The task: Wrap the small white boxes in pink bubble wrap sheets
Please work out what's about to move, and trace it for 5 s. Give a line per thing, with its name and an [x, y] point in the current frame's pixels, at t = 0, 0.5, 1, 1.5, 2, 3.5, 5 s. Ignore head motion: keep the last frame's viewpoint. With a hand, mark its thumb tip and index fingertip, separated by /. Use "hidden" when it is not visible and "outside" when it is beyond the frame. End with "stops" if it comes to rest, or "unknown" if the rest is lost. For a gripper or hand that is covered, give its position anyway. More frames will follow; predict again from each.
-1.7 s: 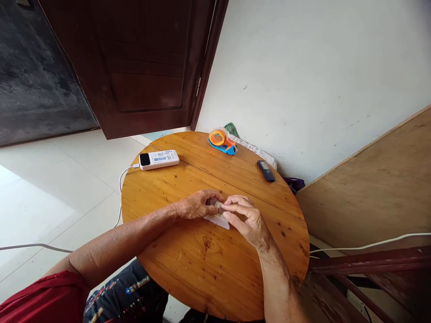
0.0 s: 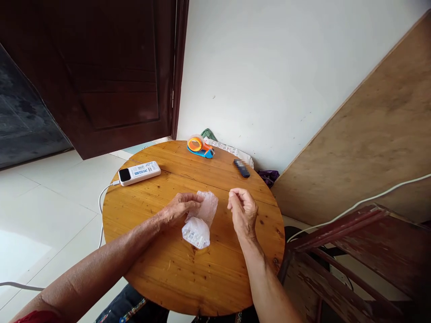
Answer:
pink bubble wrap sheet: [201, 219] [204, 216] [203, 212] [206, 210] [202, 206] [198, 204] [191, 226]
left hand: [202, 207]/[203, 203] [197, 193]/[201, 191] [204, 204]/[197, 190] [203, 201]/[198, 185] [185, 182]/[180, 187] [188, 237]/[187, 233] [209, 291]/[206, 289]
right hand: [228, 192]/[226, 195] [220, 193]/[221, 203] [221, 193]/[214, 193] [222, 193]/[218, 192] [227, 191]/[227, 196] [226, 196]/[226, 191] [225, 197]/[229, 190]

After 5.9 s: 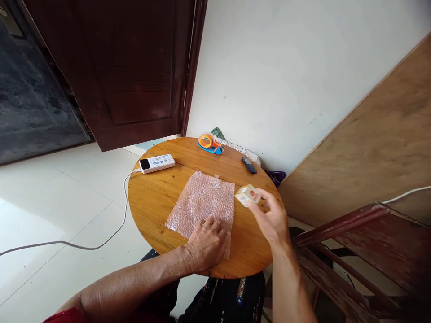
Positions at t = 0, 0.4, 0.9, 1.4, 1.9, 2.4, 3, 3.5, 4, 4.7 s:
pink bubble wrap sheet: [203, 212] [203, 212] [209, 215] [208, 213] [207, 210] [204, 209] [204, 209] [204, 209] [206, 207] [210, 195]
small white box with red logo: [247, 196] [259, 206] [259, 205] [259, 205] [259, 205] [257, 205] [235, 197] [205, 206] [207, 207] [211, 208]
left hand: [223, 244]/[221, 239] [223, 243]/[223, 236] [205, 215]/[203, 208] [207, 217]/[204, 208] [206, 219]/[203, 210] [213, 246]/[211, 232] [200, 224]/[200, 226] [194, 222]/[195, 226] [191, 232]/[200, 213] [201, 212]/[201, 211]
right hand: [247, 199]/[252, 188] [254, 208]/[255, 198] [218, 196]/[213, 196] [221, 198]/[219, 191] [220, 216]/[217, 203] [259, 206]/[260, 196] [237, 203]/[239, 187] [211, 214]/[210, 197] [210, 214]/[209, 198] [221, 213]/[219, 196]

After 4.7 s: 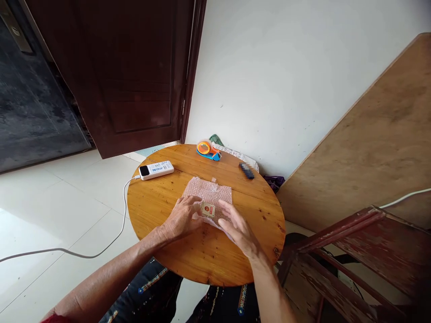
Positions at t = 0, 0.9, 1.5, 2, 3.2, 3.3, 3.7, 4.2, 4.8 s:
pink bubble wrap sheet: [208, 201] [211, 208] [211, 207] [209, 203] [217, 211] [217, 212] [218, 211] [214, 206] [211, 201]
left hand: [199, 218]/[200, 218] [201, 216]/[201, 218] [203, 214]/[206, 210] [187, 202]/[194, 194] [200, 217]/[200, 222] [203, 217]/[201, 222] [207, 217]/[206, 219] [210, 215]/[207, 214] [206, 215]/[208, 199]
right hand: [218, 219]/[217, 202] [211, 214]/[212, 219] [218, 227]/[212, 226] [203, 223]/[199, 215] [229, 227]/[231, 212] [233, 231]/[239, 221] [223, 219]/[236, 209] [215, 210]/[219, 201] [210, 220]/[208, 200]

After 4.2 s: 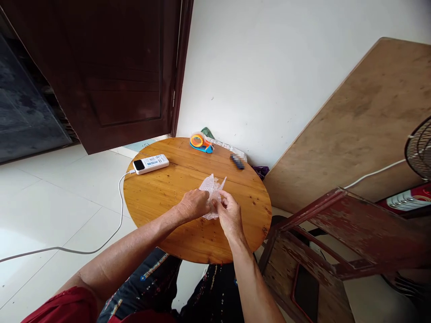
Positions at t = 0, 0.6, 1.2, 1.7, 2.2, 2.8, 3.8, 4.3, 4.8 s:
pink bubble wrap sheet: [212, 195] [210, 191] [209, 197] [211, 200] [210, 199] [208, 197] [207, 192] [207, 204] [205, 214]
left hand: [208, 203]/[205, 203] [205, 204]/[205, 189] [206, 210]/[212, 188] [206, 212]/[216, 191] [208, 210]/[214, 205] [207, 210]/[214, 205] [202, 206]/[207, 200] [201, 204]/[201, 186] [198, 217]/[204, 203]
right hand: [213, 198]/[216, 191] [209, 208]/[205, 190] [227, 196]/[227, 185] [218, 179]/[217, 173] [220, 183]/[223, 182] [209, 179]/[212, 179] [211, 180]/[210, 169] [214, 203]/[213, 189] [208, 220]/[207, 202]

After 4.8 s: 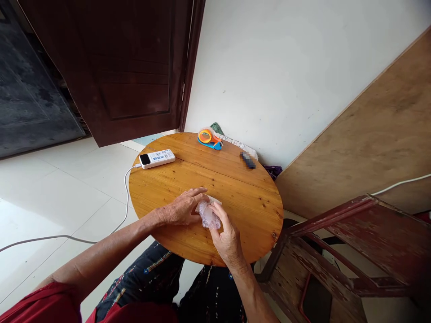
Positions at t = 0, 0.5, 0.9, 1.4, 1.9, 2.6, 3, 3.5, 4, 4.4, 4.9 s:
pink bubble wrap sheet: [209, 214] [215, 199] [212, 196] [214, 195] [212, 195] [211, 196] [210, 195] [210, 192] stops
small white box with red logo: hidden hidden [211, 201] [211, 199] [212, 197] [211, 195] hidden hidden hidden [212, 194] [211, 192]
left hand: [202, 217]/[209, 203] [211, 202]/[205, 201] [210, 192]/[205, 193] [213, 202]/[215, 190] [211, 199]/[213, 180] [210, 191]/[211, 180] [209, 189]/[210, 179] [208, 190]/[207, 178] [209, 189]/[208, 178] [208, 189]/[207, 178] [200, 184]/[202, 177]
right hand: [213, 221]/[212, 201] [217, 195]/[217, 183] [214, 196]/[218, 178] [215, 200]/[220, 181] [219, 182]/[221, 173] [218, 189]/[215, 180] [217, 194]/[210, 187] [216, 203]/[211, 192] [210, 199]/[209, 188] [216, 201]/[216, 195] [227, 195]/[226, 192]

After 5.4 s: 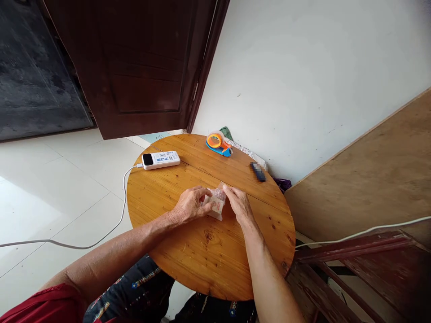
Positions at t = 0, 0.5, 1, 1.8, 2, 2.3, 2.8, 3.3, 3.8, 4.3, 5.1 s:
left hand: [210, 203]/[211, 198] [214, 207]/[213, 201] [215, 203]/[213, 196] [211, 209]/[214, 207] [212, 209]/[215, 206] [212, 208]/[214, 207] [212, 208]/[215, 207] [213, 208]/[215, 206] [211, 208]/[214, 206] [213, 208]/[214, 206] [208, 201]/[214, 200]
right hand: [224, 185]/[224, 197] [220, 198]/[218, 202] [220, 208]/[214, 207] [218, 211]/[214, 198] [220, 211]/[214, 198] [218, 212]/[213, 196] [212, 212]/[209, 192] [213, 212]/[212, 188] [214, 211]/[212, 191] [216, 212]/[211, 192] [222, 212]/[218, 193]

